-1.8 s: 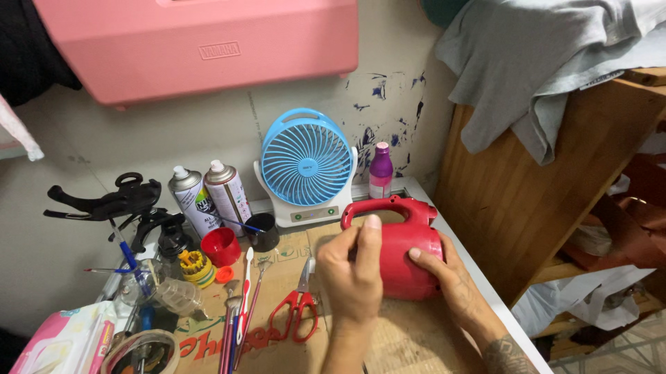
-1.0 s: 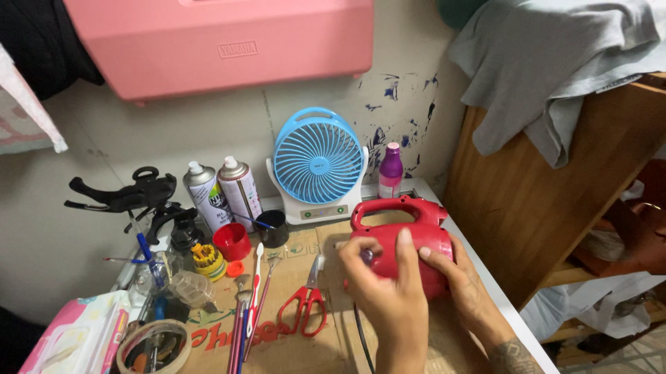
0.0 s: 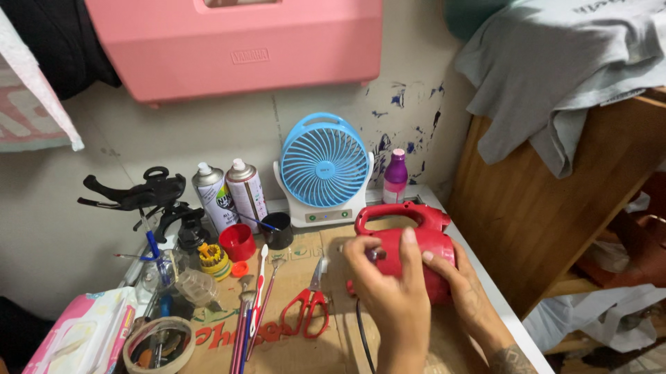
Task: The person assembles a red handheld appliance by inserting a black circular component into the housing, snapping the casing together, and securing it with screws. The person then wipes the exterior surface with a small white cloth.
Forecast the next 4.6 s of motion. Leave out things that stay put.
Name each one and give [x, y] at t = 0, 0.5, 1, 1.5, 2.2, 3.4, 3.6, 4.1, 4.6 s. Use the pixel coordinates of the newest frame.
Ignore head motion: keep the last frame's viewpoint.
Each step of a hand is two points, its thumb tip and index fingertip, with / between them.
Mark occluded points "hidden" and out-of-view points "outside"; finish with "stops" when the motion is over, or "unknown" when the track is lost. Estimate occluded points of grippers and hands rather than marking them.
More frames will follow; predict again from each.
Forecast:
red handheld appliance: [408, 257] [408, 261] [407, 256] [406, 258] [405, 258] [403, 260] [403, 259] [404, 258] [395, 261]
screwdriver with red and clear handle: [375, 255] [362, 253] [370, 261] [360, 253] [356, 256] [350, 262] [349, 263] [358, 233] [360, 255]
left hand: [407, 235]/[381, 241] [392, 251]/[365, 265] [401, 244]/[382, 249] [390, 244]/[366, 271] [378, 225]/[370, 267] [382, 247]/[361, 270] [376, 242]/[375, 245] [377, 211]/[377, 245] [377, 220]/[361, 249]
right hand: [432, 255]/[433, 237] [429, 256]/[430, 237] [430, 254]/[431, 235] [428, 257]/[430, 236] [428, 255]/[428, 237] [427, 255]/[429, 238] [427, 255]/[430, 240] [427, 247]/[423, 240] [408, 262]/[428, 220]

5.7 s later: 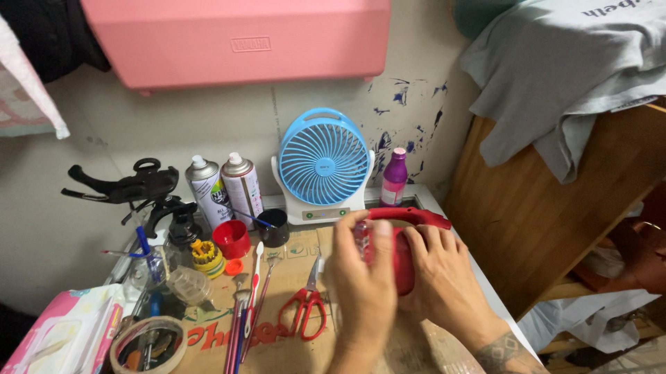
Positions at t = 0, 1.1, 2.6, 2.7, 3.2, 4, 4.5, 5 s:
red handheld appliance: [403, 257] [392, 255] [400, 275] [399, 274] [397, 278] [403, 275] [399, 272] [394, 261]
screwdriver with red and clear handle: [363, 239] [356, 229] [329, 368] [315, 351] [325, 251] [354, 215] [325, 185] [340, 192]
left hand: [383, 222]/[374, 223] [387, 220]/[375, 241] outside/[334, 362] [323, 360]/[320, 343] [344, 256]/[336, 255] [370, 223]/[356, 220] [339, 185]/[330, 185] [354, 194]/[342, 181]
right hand: [403, 294]/[407, 222] [396, 302]/[399, 222] [403, 313]/[419, 270] [405, 316]/[419, 276] [402, 324]/[419, 280] [405, 319]/[422, 276] [392, 274]/[421, 259] [373, 277]/[401, 232]

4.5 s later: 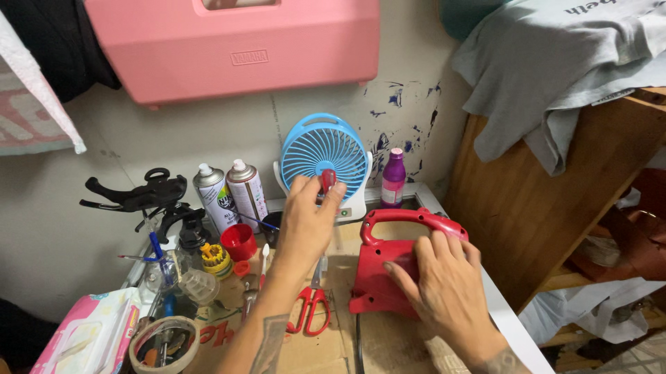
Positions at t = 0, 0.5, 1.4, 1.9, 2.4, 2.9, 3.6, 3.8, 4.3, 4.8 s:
red handheld appliance: [399, 266] [393, 256] [394, 255] [393, 255] [394, 257] [392, 254] [407, 260] [406, 261] [405, 269] [404, 270]
screwdriver with red and clear handle: [327, 187] [340, 193] [353, 195] [360, 189] [365, 196] [365, 192] [367, 197] [367, 196] [377, 206] [375, 204]
left hand: [339, 186]/[331, 187] [352, 194]/[342, 183] [361, 199]/[357, 171] [373, 191]/[365, 159] [375, 194]/[375, 169] [382, 200]/[375, 170] [382, 205]/[372, 184] [383, 206]/[375, 188] [388, 213]/[382, 190] [380, 212]/[383, 184]
right hand: [391, 268]/[418, 254] [374, 272]/[399, 229] [375, 272]/[396, 231] [373, 271]/[397, 232] [374, 271]/[398, 232] [378, 262]/[397, 232] [388, 224]/[400, 201] [396, 194]/[410, 219] stops

